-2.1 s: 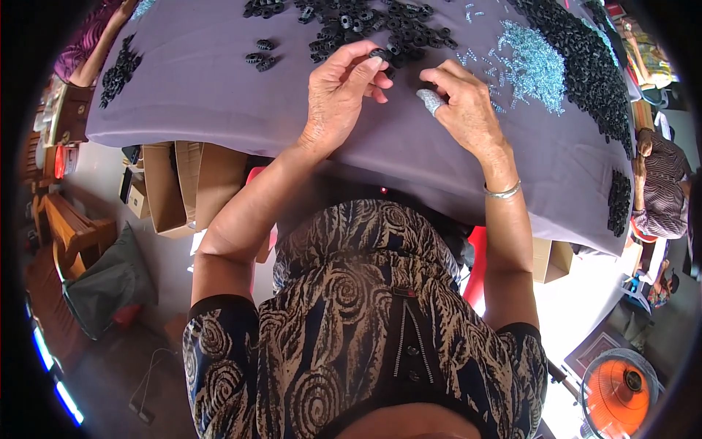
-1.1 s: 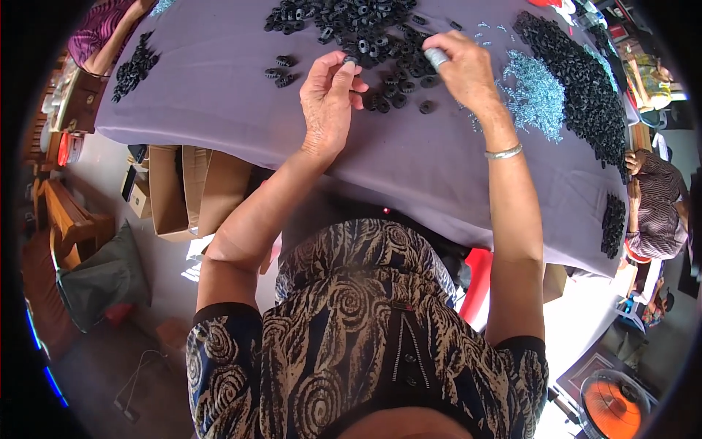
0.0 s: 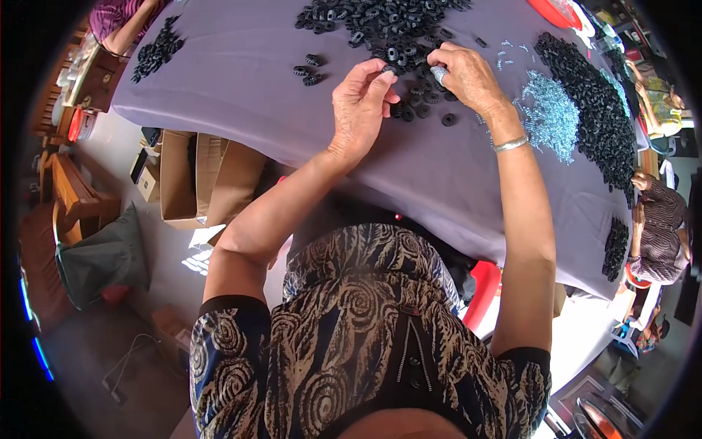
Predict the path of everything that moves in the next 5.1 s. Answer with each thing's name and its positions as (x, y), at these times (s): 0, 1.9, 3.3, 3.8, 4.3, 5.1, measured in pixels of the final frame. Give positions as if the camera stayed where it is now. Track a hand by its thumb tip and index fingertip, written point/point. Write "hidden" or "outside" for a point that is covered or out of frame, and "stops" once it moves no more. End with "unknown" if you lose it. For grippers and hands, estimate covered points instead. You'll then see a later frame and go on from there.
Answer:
black plastic oval piece: (389, 70) (392, 69) (428, 106) (429, 112) (437, 116) (431, 112)
left hand: (388, 74)/(387, 66) (393, 74)/(391, 64) (426, 111)/(431, 102) (429, 119)/(435, 111) stops
right hand: (444, 68)/(435, 61) (426, 68)/(415, 62) (439, 106)/(441, 104) (446, 112)/(449, 107) (448, 113)/(451, 113) (444, 112)/(446, 107)

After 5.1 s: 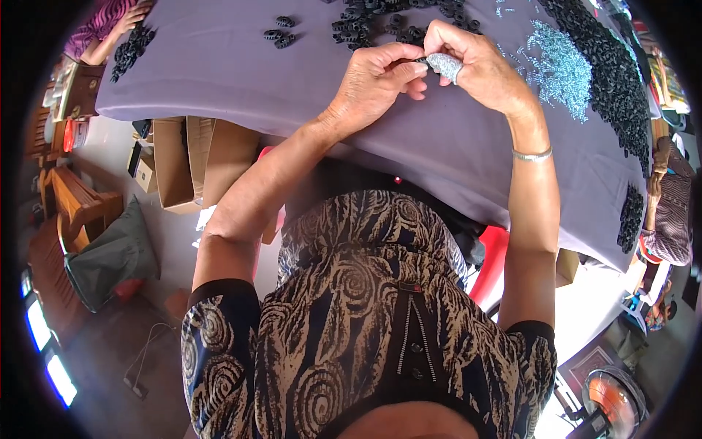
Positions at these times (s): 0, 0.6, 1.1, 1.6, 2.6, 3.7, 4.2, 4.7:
black plastic oval piece: (422, 61) (428, 52) (440, 64) (390, 17) (278, 35) hidden hidden hidden
black plastic oval piece: hidden hidden hidden hidden hidden (356, 35) (405, 44) (399, 46)
left hand: (424, 70)/(429, 62) (418, 62)/(422, 48) (437, 73)/(444, 56) (380, 23)/(378, 11) (286, 38)/(281, 25) (352, 42)/(356, 27) (403, 58)/(408, 36) (398, 55)/(401, 35)
right hand: (438, 62)/(440, 55) (448, 32)/(437, 59) (441, 50)/(432, 68) (460, 25)/(447, 57) (468, 26)/(465, 38) (487, 21)/(480, 20) (480, 16)/(472, 12) (426, 60)/(427, 47)

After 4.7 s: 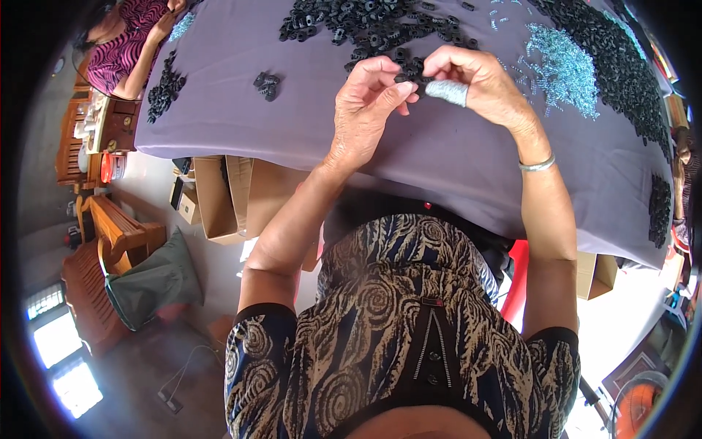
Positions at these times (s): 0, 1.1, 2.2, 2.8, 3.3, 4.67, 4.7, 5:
black plastic oval piece: (404, 79) (420, 104) (415, 105) (406, 104) (409, 101) (321, 54) stops
left hand: (404, 87)/(403, 68) (414, 103)/(419, 99) (410, 106)/(413, 100) (400, 106)/(406, 96) (405, 103)/(410, 94) (319, 58)/(321, 54) stops
right hand: (431, 87)/(429, 76) (427, 112)/(425, 96) (518, 35)/(518, 76) (508, 79)/(493, 71) (494, 86)/(481, 79) (446, 97)/(432, 77) (440, 95)/(428, 76) (432, 67)/(423, 53)

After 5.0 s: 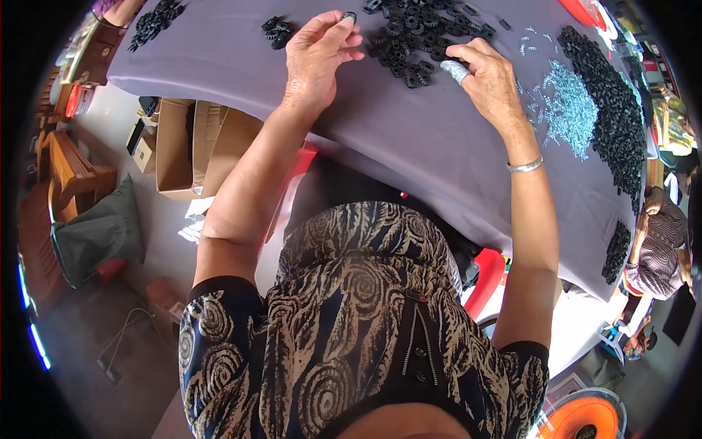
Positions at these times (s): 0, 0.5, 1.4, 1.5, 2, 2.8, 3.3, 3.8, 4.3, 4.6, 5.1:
black plastic oval piece: (349, 18) (358, 22) (402, 53) (408, 59) (422, 68) (420, 68) (420, 69) (419, 68) (424, 61) (425, 59) (428, 72)
left hand: (347, 20)/(347, 17) (356, 25)/(357, 21) (402, 57)/(402, 50) (407, 63)/(407, 56) (418, 74)/(423, 64) (418, 74)/(423, 64) (419, 74)/(423, 67) (417, 73)/(424, 64) (422, 66)/(426, 55) (417, 72)/(420, 59) (426, 83)/(430, 69)
right hand: (454, 67)/(451, 52) (420, 67)/(414, 49) (440, 65)/(437, 57) (439, 63)/(437, 56) (442, 58)/(440, 52) (441, 58)/(432, 52) (435, 63)/(430, 60) (429, 61)/(428, 64) (457, 45)/(440, 39) (461, 41)/(437, 77) (448, 52)/(438, 92)

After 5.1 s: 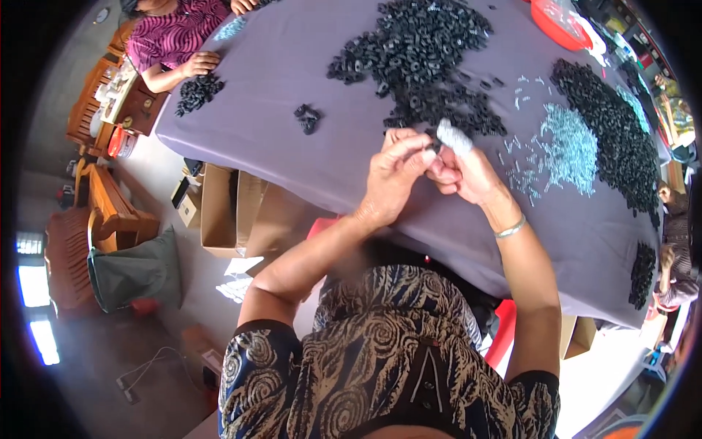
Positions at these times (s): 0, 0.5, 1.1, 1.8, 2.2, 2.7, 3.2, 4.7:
black plastic oval piece: (432, 148) (435, 152) (434, 152) (433, 146) (436, 158) (397, 116) (338, 113) (338, 115)
left hand: (432, 158)/(434, 145) (431, 154)/(437, 147) (421, 143)/(431, 139) (429, 157)/(430, 143) (434, 167)/(435, 150) (394, 125)/(389, 110) (335, 118)/(337, 104) (393, 127)/(395, 120)
right hand: (447, 127)/(443, 165) (437, 138)/(435, 142) (437, 134)/(433, 134) (443, 128)/(445, 161) (439, 145)/(447, 167) (448, 120)/(447, 139) (419, 148)/(404, 140) (455, 150)/(446, 141)

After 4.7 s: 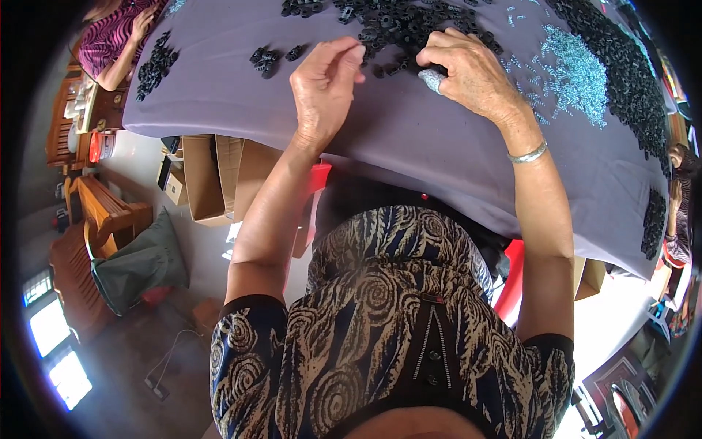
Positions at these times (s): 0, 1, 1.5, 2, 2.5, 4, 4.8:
left hand: (362, 53)/(363, 46) (386, 63)/(383, 58) (399, 83)/(407, 69) (405, 83)/(410, 69) (407, 83)/(412, 69) (395, 69)/(401, 57) (394, 70)/(397, 65)
right hand: (441, 72)/(429, 62) (427, 75)/(419, 59) (462, 62)/(453, 50) (505, 74)/(503, 71) (426, 61)/(417, 53) (428, 67)/(423, 58) (425, 74)/(414, 54)

